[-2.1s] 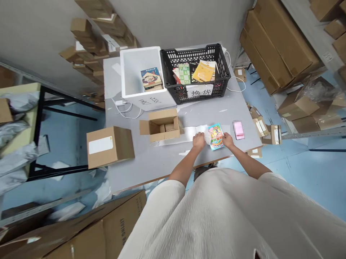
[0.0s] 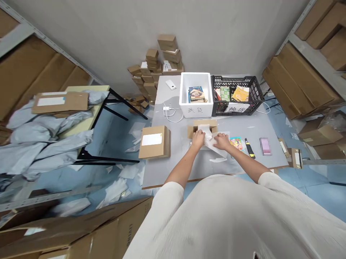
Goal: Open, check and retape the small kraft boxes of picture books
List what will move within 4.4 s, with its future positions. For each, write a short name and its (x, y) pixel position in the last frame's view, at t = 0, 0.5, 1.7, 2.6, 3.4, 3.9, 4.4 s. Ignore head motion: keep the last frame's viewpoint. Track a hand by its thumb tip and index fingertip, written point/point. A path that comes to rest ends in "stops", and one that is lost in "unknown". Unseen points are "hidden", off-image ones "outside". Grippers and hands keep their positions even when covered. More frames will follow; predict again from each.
colorful turquoise picture book: (236, 145) (236, 145) (235, 148) (232, 147) (231, 152) (230, 150) (230, 145)
white wrapping paper: (210, 140) (206, 135) (203, 131) stops
left hand: (202, 137)/(205, 137) (201, 135)/(203, 134) (226, 142)/(230, 140) (232, 158)/(233, 154) (229, 150)/(230, 152) (229, 149)/(228, 151) (231, 148)/(232, 147)
right hand: (213, 145)/(213, 140) (210, 133)/(207, 133) (237, 142)/(234, 140) (242, 152)/(240, 148) (242, 148)/(242, 144) (240, 151)/(238, 150) unknown

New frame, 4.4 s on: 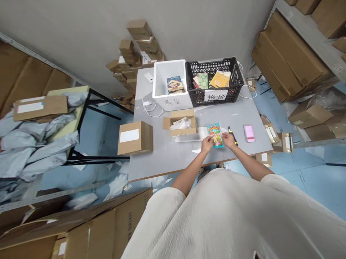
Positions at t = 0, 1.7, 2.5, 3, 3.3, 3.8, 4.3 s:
colorful turquoise picture book: (215, 135) (210, 130) (211, 136) (206, 125) (196, 119) (181, 105) (176, 88)
left hand: (212, 138)/(213, 137) (213, 134)/(213, 136) (206, 135)/(206, 138) (201, 129)/(201, 128) (192, 132)/(191, 128) (173, 117)/(172, 115) (168, 106)/(164, 101)

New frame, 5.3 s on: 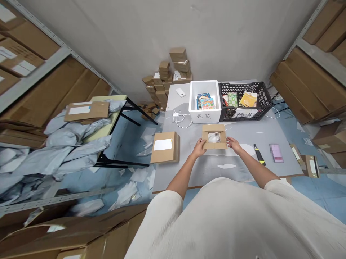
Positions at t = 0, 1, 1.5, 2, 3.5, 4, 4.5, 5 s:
white wrapping paper: (214, 137) (237, 137) (277, 141) hidden hidden hidden hidden hidden
open small kraft box: (214, 137) (238, 137) (280, 141) (332, 150) hidden hidden hidden hidden
left hand: (206, 150)/(206, 141) (222, 142)/(223, 137) (259, 142)/(259, 137) (299, 148)/(304, 140) (250, 150)/(253, 147) (209, 157)/(212, 151) (170, 164)/(170, 157) (164, 161)/(160, 156)
right hand: (228, 143)/(226, 137) (248, 145)/(247, 140) (285, 152)/(284, 147) unknown

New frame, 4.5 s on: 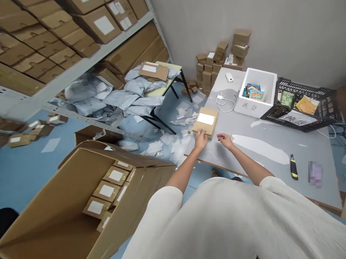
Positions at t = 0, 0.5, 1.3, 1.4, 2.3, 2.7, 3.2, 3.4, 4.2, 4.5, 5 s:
taped kraft box with white labels: (205, 122) (207, 123) (245, 131) (252, 133) (261, 144) (263, 146) (260, 146) (258, 146) (260, 146) (259, 145) (257, 148)
left hand: (205, 137)/(206, 132) (200, 133)/(197, 128) (236, 139)/(236, 135) (243, 142)/(243, 138) (261, 145)/(263, 139) (264, 139)/(268, 134) (255, 135)/(252, 129) (248, 141)/(246, 133) (256, 135)/(249, 130) (254, 136)/(249, 134) (251, 144)/(247, 140)
right hand: (218, 138)/(217, 136) (213, 136)/(213, 129) (255, 144)/(255, 142) (262, 148)/(262, 145) (276, 158)/(277, 157) (273, 160)/(273, 161) (275, 156)/(278, 149) (275, 151)/(279, 145) (283, 146)/(283, 143) (284, 146)/(282, 148) (278, 152)/(278, 150)

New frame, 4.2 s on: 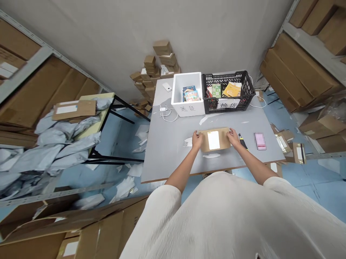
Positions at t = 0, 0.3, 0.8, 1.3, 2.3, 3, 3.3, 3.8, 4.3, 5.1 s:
taped kraft box with white labels: (215, 140) (214, 139) (214, 142) (214, 143) (215, 144) (216, 140) (217, 141) (216, 141) (203, 142) (216, 135)
left hand: (201, 133)/(196, 131) (200, 135)/(197, 134) (202, 142)/(200, 140) (203, 143)/(199, 137) (205, 147)/(201, 143) unknown
right hand: (226, 132)/(229, 128) (227, 132)/(229, 133) (227, 139)/(228, 136) (227, 142)/(227, 136) (228, 145)/(230, 140) (230, 137)/(231, 134) (229, 140)/(230, 141) (229, 140)/(229, 141) (210, 140)/(214, 133) (222, 139)/(224, 131)

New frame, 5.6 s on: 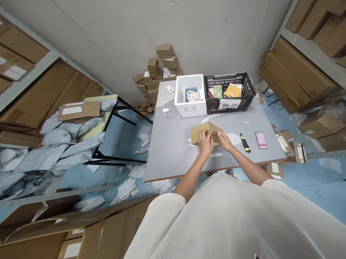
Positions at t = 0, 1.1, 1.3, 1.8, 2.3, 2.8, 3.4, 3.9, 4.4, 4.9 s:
taped kraft box with white labels: (207, 134) (215, 138) stops
black and yellow utility knife: (245, 143) (245, 143) (244, 141) (243, 142) (243, 141) (243, 140) (221, 135) (214, 138) stops
left hand: (212, 138)/(212, 131) (207, 146)/(208, 141) (213, 145)/(215, 141) (213, 145)/(214, 142) (213, 145)/(214, 142) (213, 145)/(214, 142) (211, 148)/(215, 144) (210, 150)/(214, 143) stops
right hand: (218, 133)/(214, 132) (229, 140)/(227, 138) (236, 140)/(233, 140) (242, 145)/(242, 143) (243, 147)/(243, 144) (242, 142)/(243, 139) (222, 137)/(220, 136) (215, 139)/(214, 137) stops

